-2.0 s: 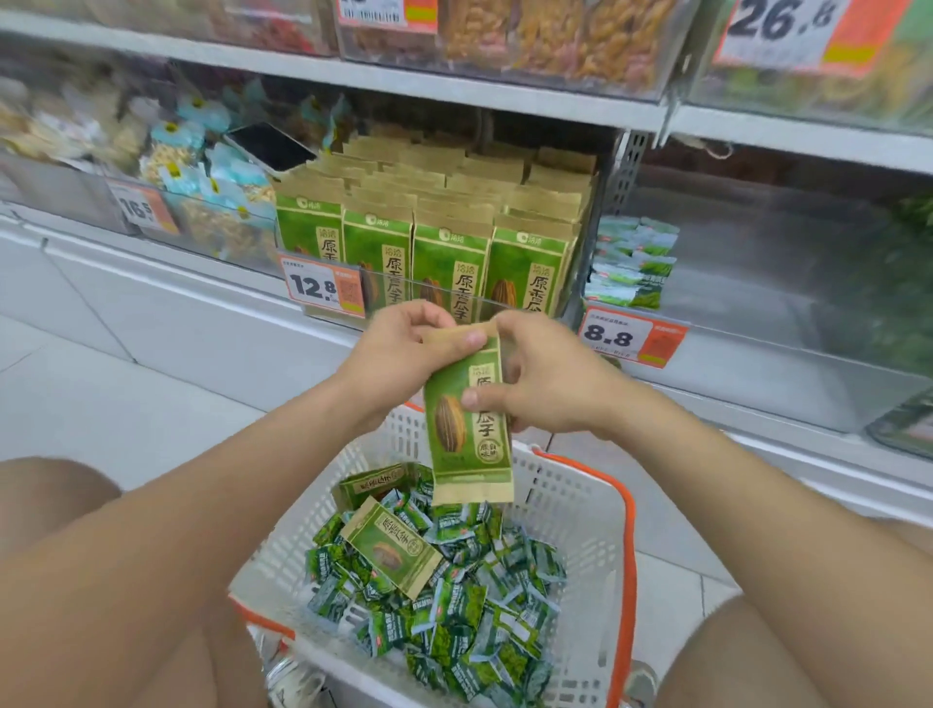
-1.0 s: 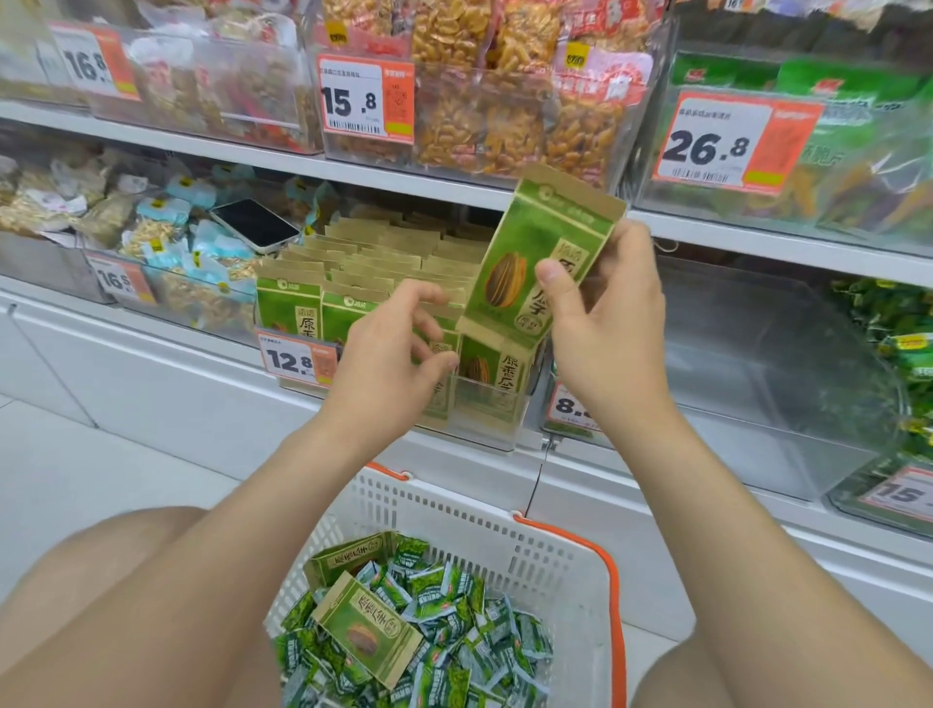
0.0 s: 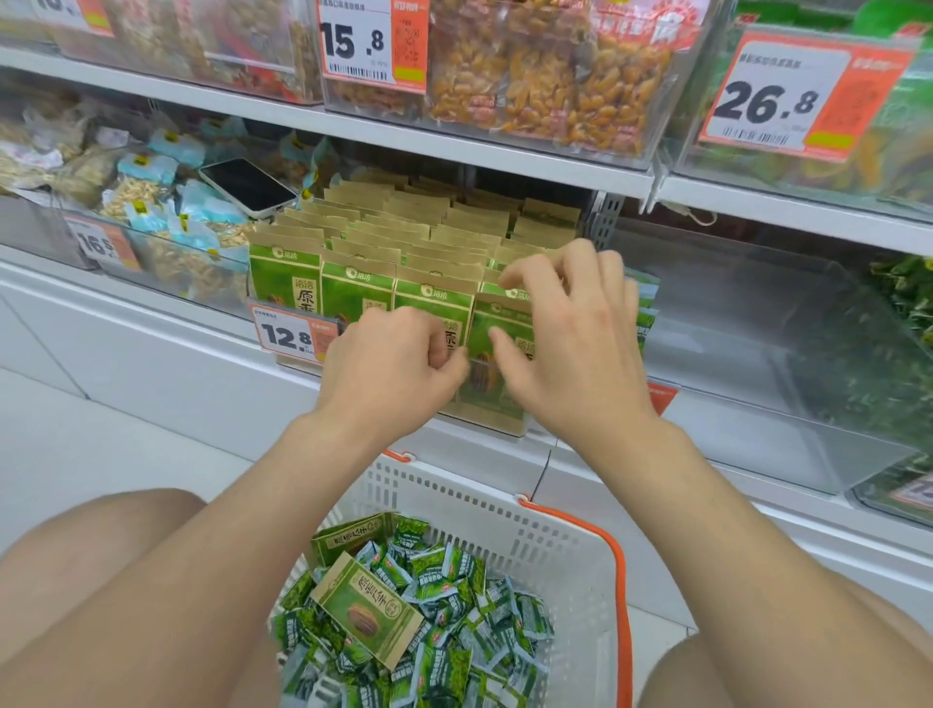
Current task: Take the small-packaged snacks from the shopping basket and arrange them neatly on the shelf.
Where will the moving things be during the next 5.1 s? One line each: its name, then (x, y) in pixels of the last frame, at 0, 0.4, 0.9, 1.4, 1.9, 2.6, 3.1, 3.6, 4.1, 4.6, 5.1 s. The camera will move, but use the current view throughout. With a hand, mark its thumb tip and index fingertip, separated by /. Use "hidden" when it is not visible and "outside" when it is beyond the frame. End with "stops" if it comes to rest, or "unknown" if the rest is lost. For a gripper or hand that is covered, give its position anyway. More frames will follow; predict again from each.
green and tan sunflower seed bag: (366, 610) (366, 610) (384, 623) (388, 637) (451, 575) (513, 334) (536, 289) (524, 327) (501, 357) stops
left hand: (464, 349)/(431, 373) (397, 496)/(391, 507) (362, 610)/(383, 569) (381, 603)/(387, 585) (476, 540)/(467, 523) (459, 283)/(466, 319) (485, 286)/(500, 293) (469, 288)/(476, 290) (488, 271)/(500, 278) (447, 272)/(457, 266) (388, 484)/(383, 482)
right hand: (495, 333)/(512, 293) (461, 529)/(473, 531) (436, 538)/(443, 547) (433, 547)/(436, 548) (494, 538)/(490, 504) (521, 314)/(528, 300) (537, 280)/(567, 241) (519, 320)/(550, 268) (488, 333)/(492, 304) (521, 311)/(528, 299) (476, 538)/(486, 542)

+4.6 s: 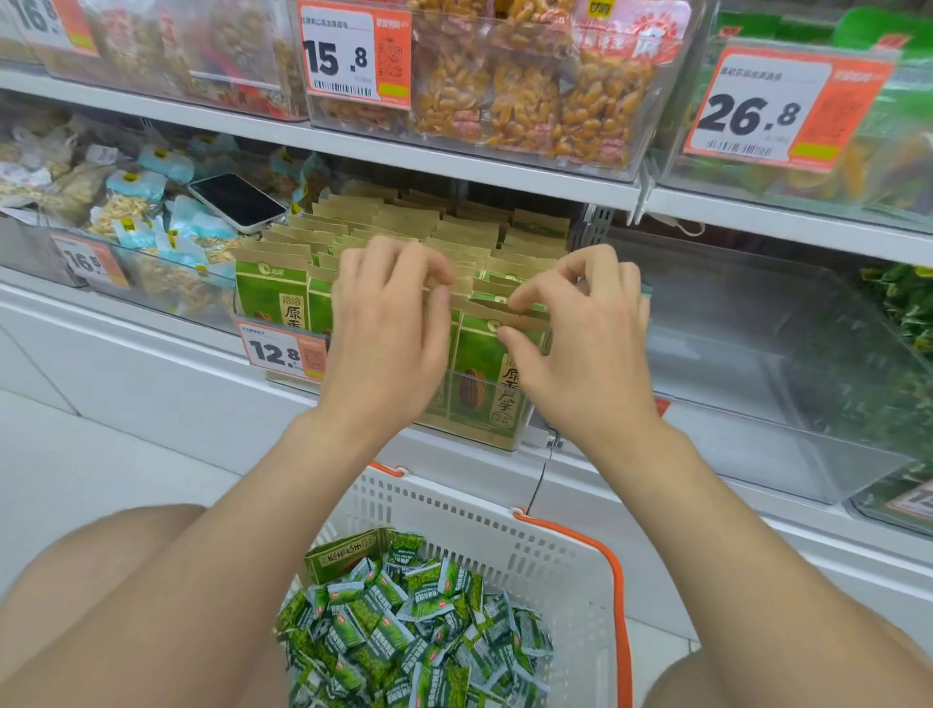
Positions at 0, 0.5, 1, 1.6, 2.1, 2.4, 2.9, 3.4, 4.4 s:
green and tan sunflower seed bag: (347, 553) hidden hidden (371, 539) (422, 560) (448, 505) (485, 363) (520, 283) (497, 342)
left hand: (434, 288)/(443, 281) (380, 501)/(374, 499) (330, 574)/(345, 544) (338, 561)/(346, 548) (412, 551)/(403, 508) (458, 473)/(439, 419) (457, 312)/(466, 323) (446, 310)/(468, 300) (459, 307)/(455, 287)
right hand: (510, 325)/(516, 313) (469, 556)/(479, 560) (429, 550)/(427, 559) (429, 520)/(439, 526) (440, 563)/(450, 505) (437, 493)/(457, 443) (487, 338)/(501, 308) (521, 286)/(563, 248) (489, 315)/(513, 280)

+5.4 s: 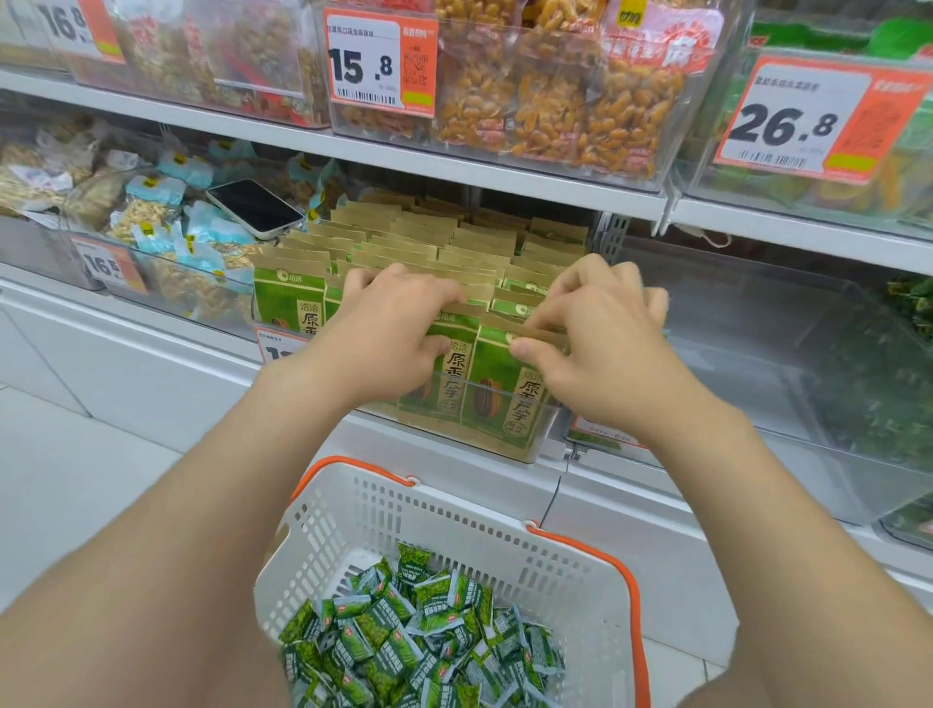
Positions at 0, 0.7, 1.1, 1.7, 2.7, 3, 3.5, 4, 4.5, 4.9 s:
green and tan sunflower seed bag: (507, 387) (509, 380) (504, 346) stops
left hand: (448, 335)/(466, 302) (461, 327)/(472, 266) (451, 276)/(446, 247) (433, 280)/(433, 240) (387, 358)/(388, 301) (391, 350)/(389, 331) (404, 316)/(404, 312) (410, 332)/(402, 313) (496, 533)/(487, 513) (477, 644)/(463, 644)
right hand: (506, 338)/(517, 335) (497, 304)/(534, 283) (501, 290)/(528, 272) (504, 300)/(512, 271) (442, 368)/(431, 290) (441, 374)/(458, 341) (491, 344)/(498, 334) (479, 361)/(475, 342) (560, 602)/(559, 576) (591, 674)/(591, 685)

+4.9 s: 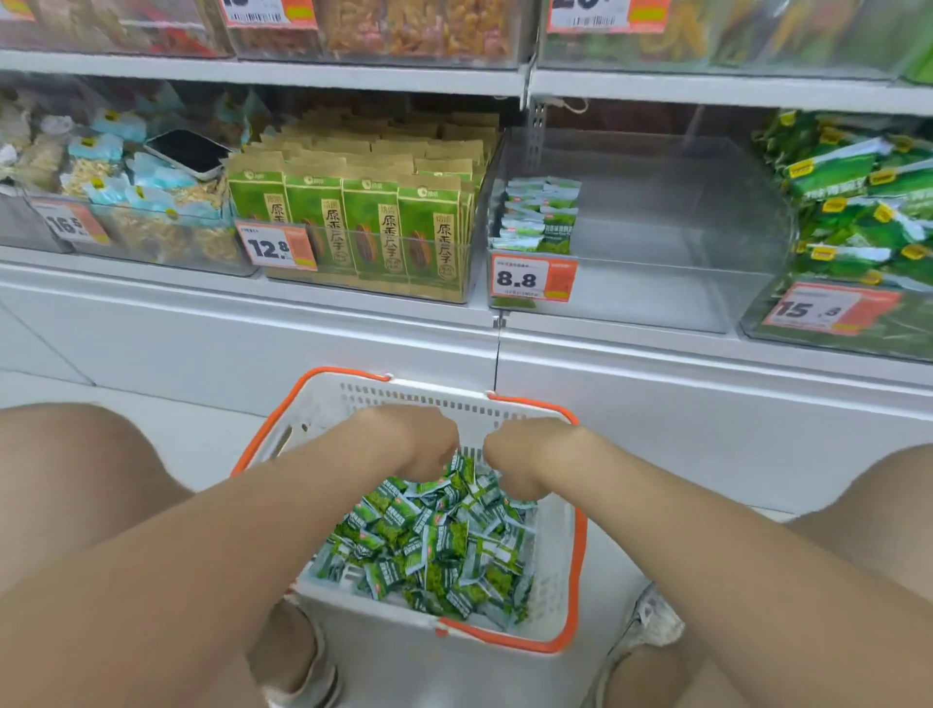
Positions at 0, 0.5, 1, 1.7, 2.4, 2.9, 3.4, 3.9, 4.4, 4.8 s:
small green pea snack packet: hidden hidden (498, 500) (532, 402) (584, 184) (559, 244) (557, 230) stops
left hand: (433, 462)/(424, 468) (456, 514)/(454, 522) (463, 499)/(472, 506) (513, 375)/(515, 400) (518, 211)/(508, 177) (495, 239)/(496, 243) (497, 237)/(497, 245) (485, 224)/(493, 212) (464, 461)/(452, 469) (492, 519)/(515, 473)
right hand: (518, 466)/(518, 472) (535, 500)/(523, 500) (513, 560)/(512, 542) (518, 413)/(520, 401) (570, 193)/(583, 193) (546, 228)/(582, 208) (545, 233)/(572, 247) (586, 206)/(583, 220) (514, 421)/(520, 422) (553, 487)/(554, 489)

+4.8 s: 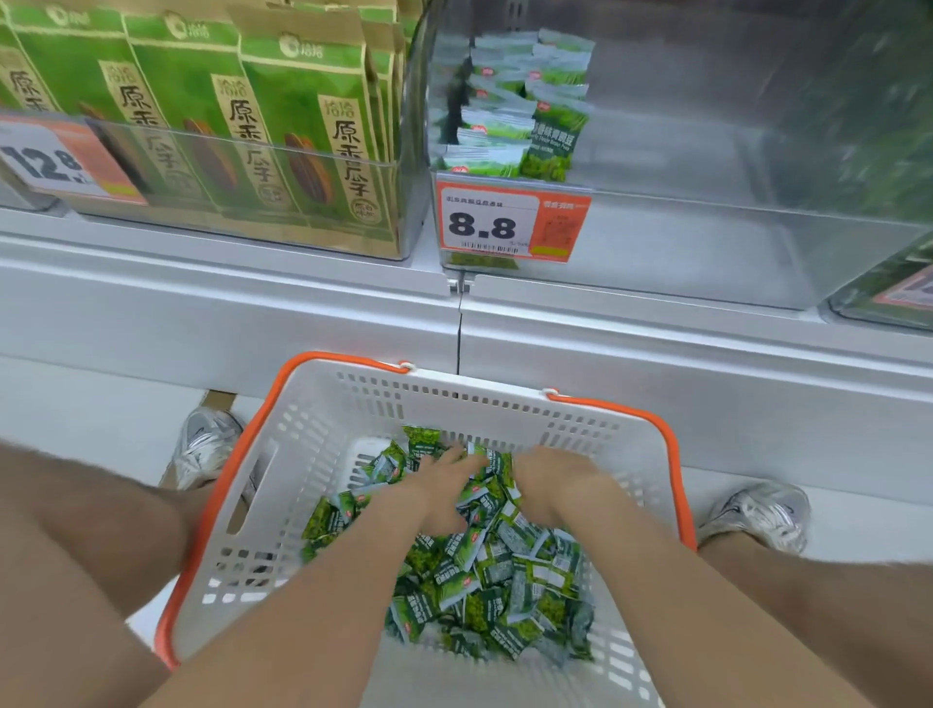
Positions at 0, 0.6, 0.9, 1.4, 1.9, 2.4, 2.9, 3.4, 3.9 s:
small green pea snack packet: hidden (484, 454) (491, 411) (514, 277) (574, 137) (550, 154) (557, 142) stops
left hand: (458, 524)/(487, 460) (485, 459)/(465, 449) (462, 380)/(473, 400) (418, 252)/(444, 282) (479, 228)/(502, 190) (478, 215)/(502, 182) (477, 219)/(497, 169) (466, 430)/(464, 434) (481, 464)/(488, 467)
right hand: (533, 491)/(535, 494) (486, 484)/(493, 445) (494, 414)/(491, 410) (517, 274)/(509, 267) (595, 138)/(600, 116) (575, 147)/(590, 137) (609, 100)/(617, 119) (497, 407)/(509, 409) (557, 489)/(561, 498)

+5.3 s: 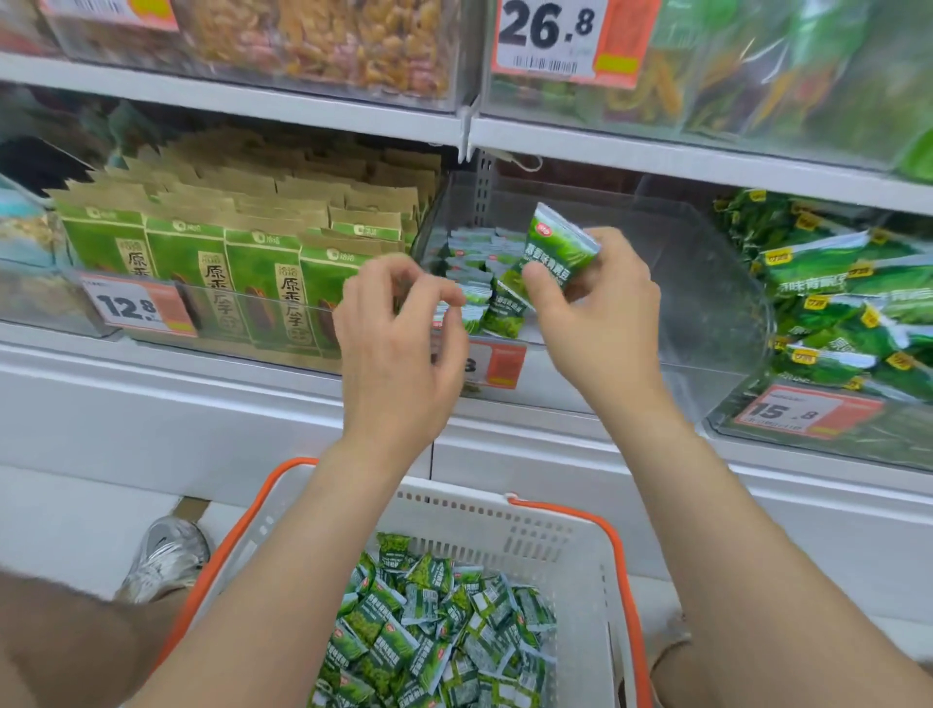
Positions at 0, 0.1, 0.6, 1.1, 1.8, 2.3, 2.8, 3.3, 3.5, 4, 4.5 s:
small green pea snack packet: (554, 251) (556, 263) (509, 312) (506, 314) (506, 309) (506, 309) (506, 309) (506, 309) (506, 309) (506, 309) hidden
small green pea snack packet: hidden hidden hidden hidden hidden hidden (449, 540) (461, 509) (479, 441) (533, 306) (504, 314)
left hand: (448, 309)/(451, 301) (469, 308)/(465, 292) (463, 321)/(466, 303) (467, 316)/(463, 321) (390, 538)/(386, 546) (383, 566)/(401, 533) (433, 531)/(427, 528) (440, 535)/(435, 513) (465, 468)/(464, 443) (470, 352)/(480, 327) (464, 347)/(477, 325)
right hand: (534, 264)/(557, 259) (539, 274)/(569, 280) (501, 324)/(538, 291) (529, 326)/(544, 318) (472, 565)/(473, 571) (477, 597)/(483, 605) (451, 556)/(463, 549) (463, 514)/(460, 503) (468, 454)/(466, 427) (525, 317)/(550, 303) (495, 331)/(546, 298)

